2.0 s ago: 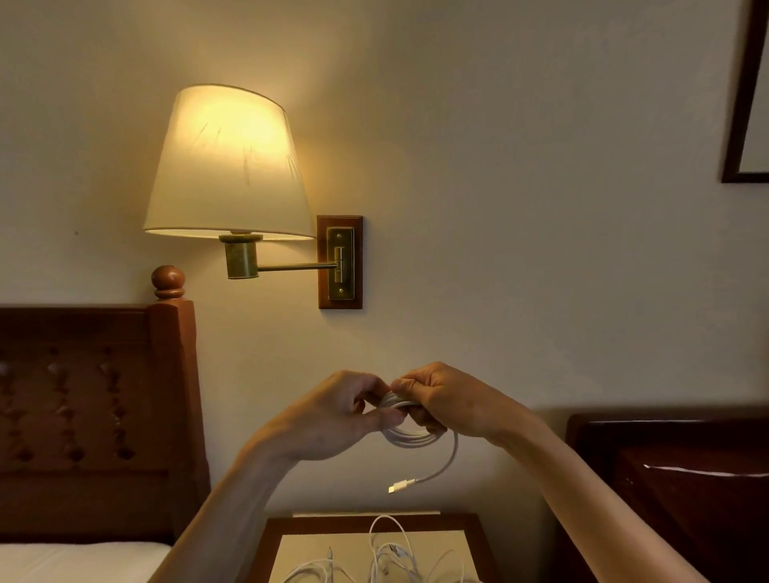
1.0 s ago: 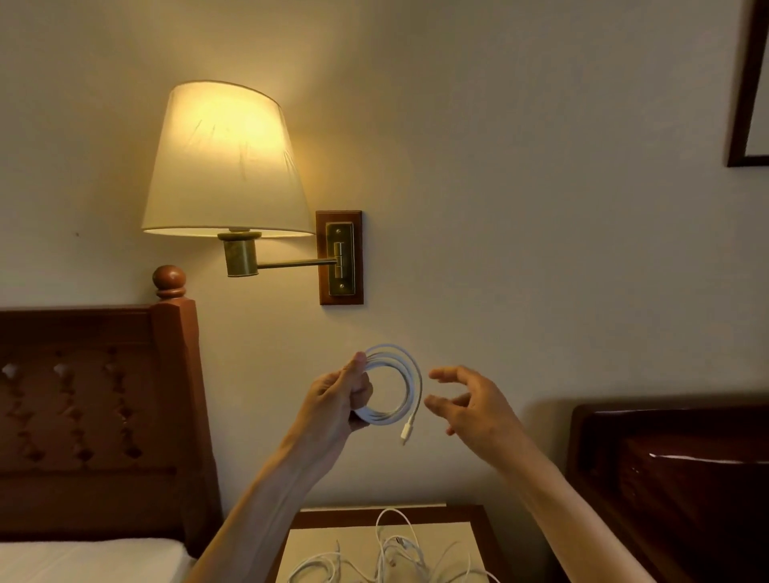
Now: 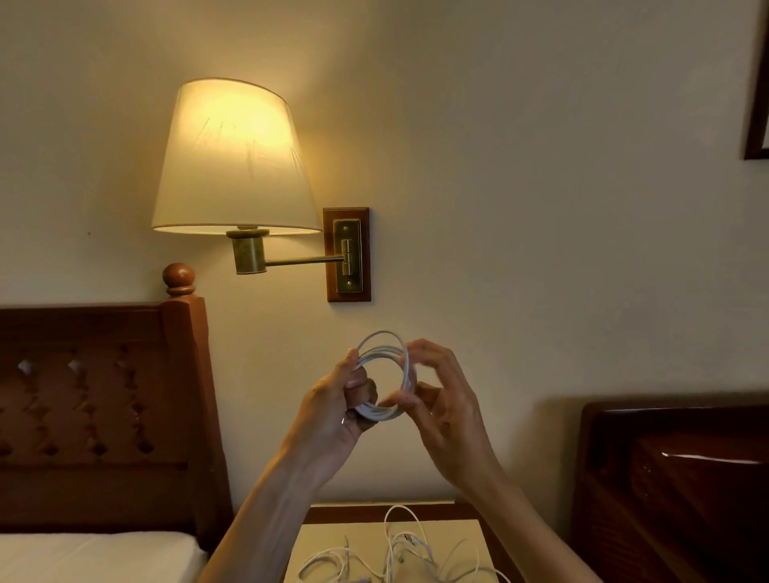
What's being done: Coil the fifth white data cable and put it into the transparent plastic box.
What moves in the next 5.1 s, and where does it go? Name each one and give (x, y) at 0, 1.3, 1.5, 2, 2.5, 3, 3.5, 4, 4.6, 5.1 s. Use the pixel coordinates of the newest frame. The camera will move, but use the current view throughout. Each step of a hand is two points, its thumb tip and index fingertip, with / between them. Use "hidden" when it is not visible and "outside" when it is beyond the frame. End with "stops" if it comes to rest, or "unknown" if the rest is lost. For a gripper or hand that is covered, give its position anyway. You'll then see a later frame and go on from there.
white data cable: (382, 379) (376, 374) (382, 371) (372, 376) (386, 377) (396, 378) (380, 381) (389, 389) (394, 438) outside
left hand: (356, 356)/(359, 385) (343, 361)/(360, 396) (348, 364)/(373, 391) (338, 359)/(351, 394) (352, 359)/(370, 392) (360, 360)/(385, 378) (349, 358)/(374, 369) (359, 365)/(377, 363) (365, 420)/(391, 431) outside
right hand: (389, 390)/(402, 353) (419, 392)/(404, 388) (406, 385)/(408, 385) (406, 404)/(392, 390) (422, 386)/(412, 380) (410, 384)/(421, 387) (395, 410)/(410, 373) (396, 415)/(416, 361) (415, 432)/(403, 429) outside

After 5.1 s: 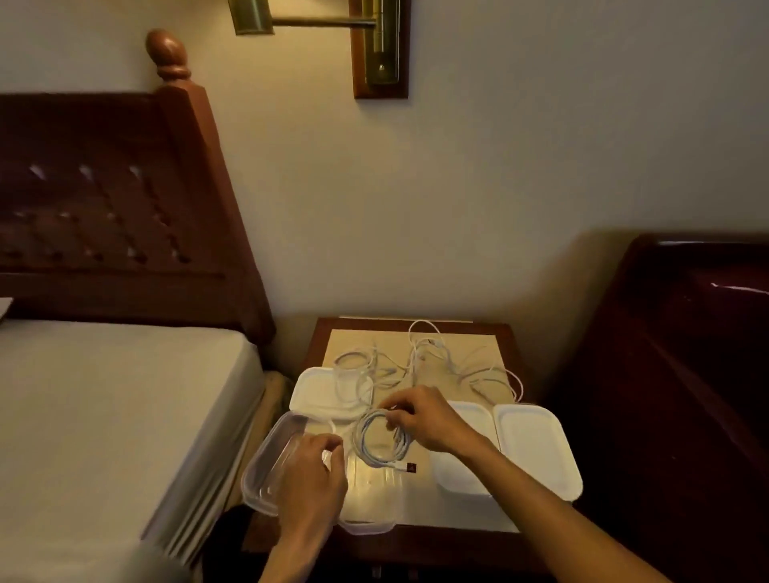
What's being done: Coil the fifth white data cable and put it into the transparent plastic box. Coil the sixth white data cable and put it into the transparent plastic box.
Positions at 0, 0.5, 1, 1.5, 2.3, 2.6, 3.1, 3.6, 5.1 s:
white data cable: (381, 439) (365, 469) (378, 460) (392, 425) (392, 425) hidden hidden hidden hidden
white data cable: hidden hidden hidden hidden (451, 247) (438, 151) (480, 143) (467, 110) (610, 51)
left hand: (340, 445)/(345, 442) (342, 495)/(344, 480) (350, 485)/(354, 469) (397, 376)/(396, 368) (437, 227)/(452, 224) (403, 138)/(415, 137) (431, 206)/(424, 233) (397, 151)/(393, 183) (447, 175)/(420, 209)
right hand: (386, 410)/(377, 409) (384, 450)/(375, 457) (394, 442)/(392, 448) (454, 355)/(460, 343) (466, 225)/(465, 253) (511, 185)/(515, 215) (586, 65)/(573, 65) (591, 74)/(582, 96) outside

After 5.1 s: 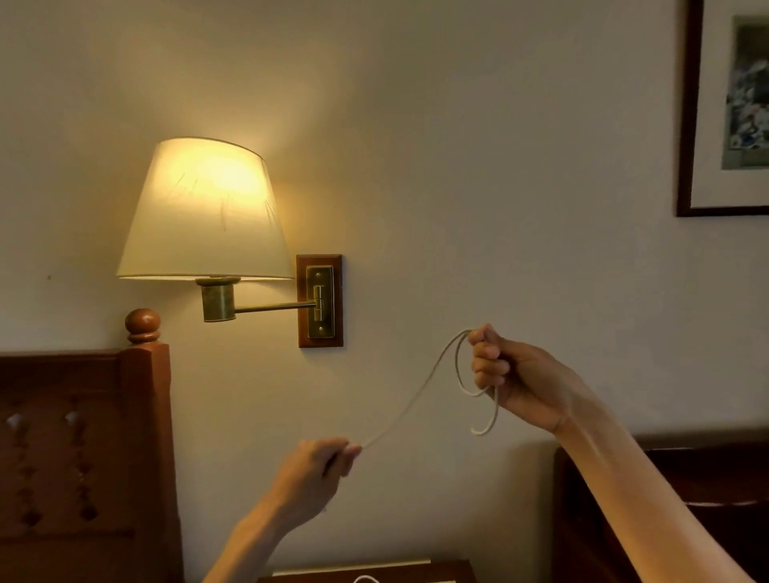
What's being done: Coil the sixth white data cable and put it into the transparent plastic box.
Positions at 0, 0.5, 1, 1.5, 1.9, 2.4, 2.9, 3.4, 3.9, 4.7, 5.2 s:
white data cable: (459, 361) (420, 411) (438, 410) (418, 417) (393, 437) (381, 452) (379, 448) (373, 467) (359, 469) (348, 453) (348, 450)
left hand: (363, 442)/(345, 469) (405, 379)/(392, 404) (317, 403)/(308, 425) (400, 504)/(388, 528) (371, 421)/(375, 422) (351, 413)/(366, 408) (356, 427)/(372, 426) (345, 456)/(368, 449) (333, 429)/(341, 460) (316, 430)/(333, 454) (313, 429)/(328, 453)
right hand: (479, 326)/(480, 337) (411, 380)/(403, 411) (454, 372)/(462, 385) (416, 372)/(406, 398) (388, 408)/(386, 442) (382, 403)/(382, 431) (388, 399)/(379, 431) (372, 410)/(367, 443) (377, 440)/(363, 449) (393, 446)/(391, 439) (361, 469)/(362, 468)

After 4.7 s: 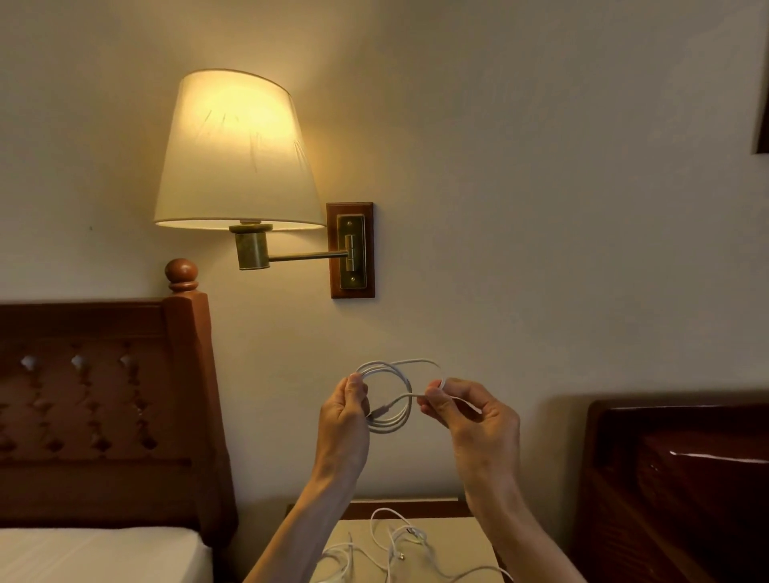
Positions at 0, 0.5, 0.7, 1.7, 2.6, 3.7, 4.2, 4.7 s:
white data cable: (388, 396) (388, 392) (380, 387) (366, 411) (374, 421) (379, 496) outside outside
left hand: (355, 373)/(373, 396) (353, 372)/(369, 394) (342, 366)/(360, 393) (333, 389)/(353, 414) (341, 398)/(358, 423) (357, 484)/(367, 495) outside outside
right hand: (434, 390)/(432, 383) (401, 411)/(402, 410) (381, 418)/(397, 380) (405, 424)/(400, 416) (414, 406)/(412, 398) (393, 501)/(383, 501) outside outside

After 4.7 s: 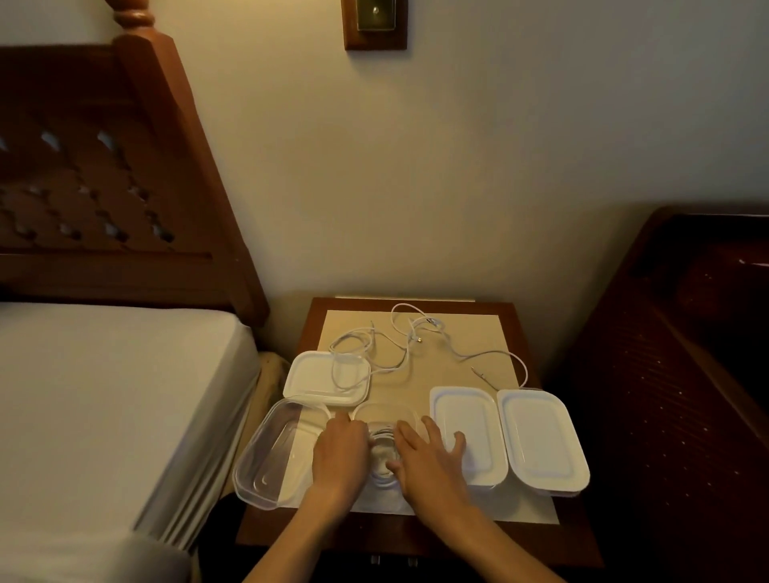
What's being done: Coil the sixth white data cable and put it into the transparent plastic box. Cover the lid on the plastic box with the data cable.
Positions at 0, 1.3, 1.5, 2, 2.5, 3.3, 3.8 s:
white plastic lid: (327, 377) (327, 375) (326, 372) (301, 331) (378, 427) (389, 447) (389, 442)
left hand: (364, 429)/(362, 430) (296, 372)/(290, 373) (297, 378)/(291, 375) (288, 299)/(283, 294) (365, 380)/(372, 371) (374, 416)/(374, 383) (381, 424)/(376, 392)
right hand: (393, 461)/(394, 423) (361, 378)/(366, 376) (364, 383)/(368, 379) (382, 370)/(379, 376) (400, 407)/(398, 396) (409, 492)/(413, 438) (410, 467)/(410, 421)

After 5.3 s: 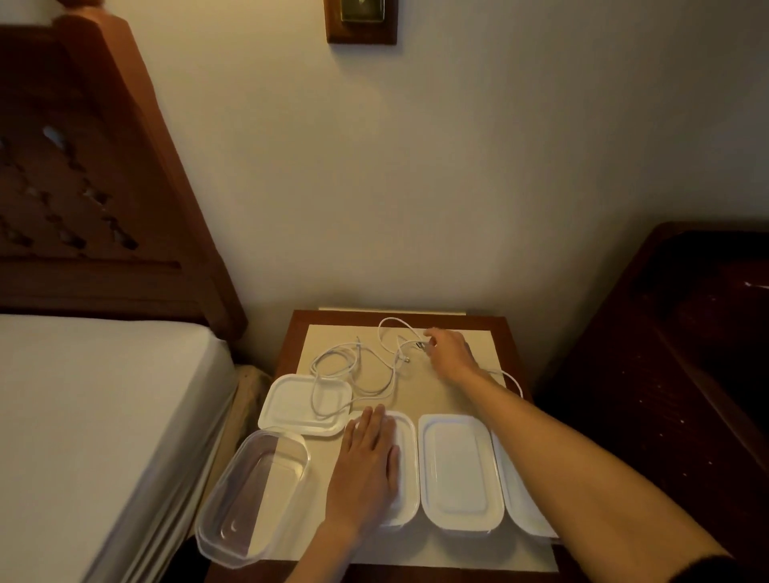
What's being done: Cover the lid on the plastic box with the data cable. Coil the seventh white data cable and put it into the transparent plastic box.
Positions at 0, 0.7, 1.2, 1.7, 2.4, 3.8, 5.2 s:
white data cable: (396, 350) (398, 310) (402, 319) (400, 298) (387, 257) (321, 275) (399, 244)
transparent plastic box: (252, 496) (243, 503) (268, 504) (266, 514) stops
left hand: (399, 442)/(392, 421) (309, 447)/(285, 423) (334, 445)/(332, 438) (378, 261)/(387, 264) (374, 303)/(361, 255) (167, 179)/(195, 209) (366, 263)/(389, 207)
right hand: (429, 345)/(426, 332) (423, 262)/(419, 269) (410, 263)/(408, 271) (416, 285)/(413, 298) (436, 198)/(419, 216) (422, 250)/(438, 290) (430, 237)/(433, 270)

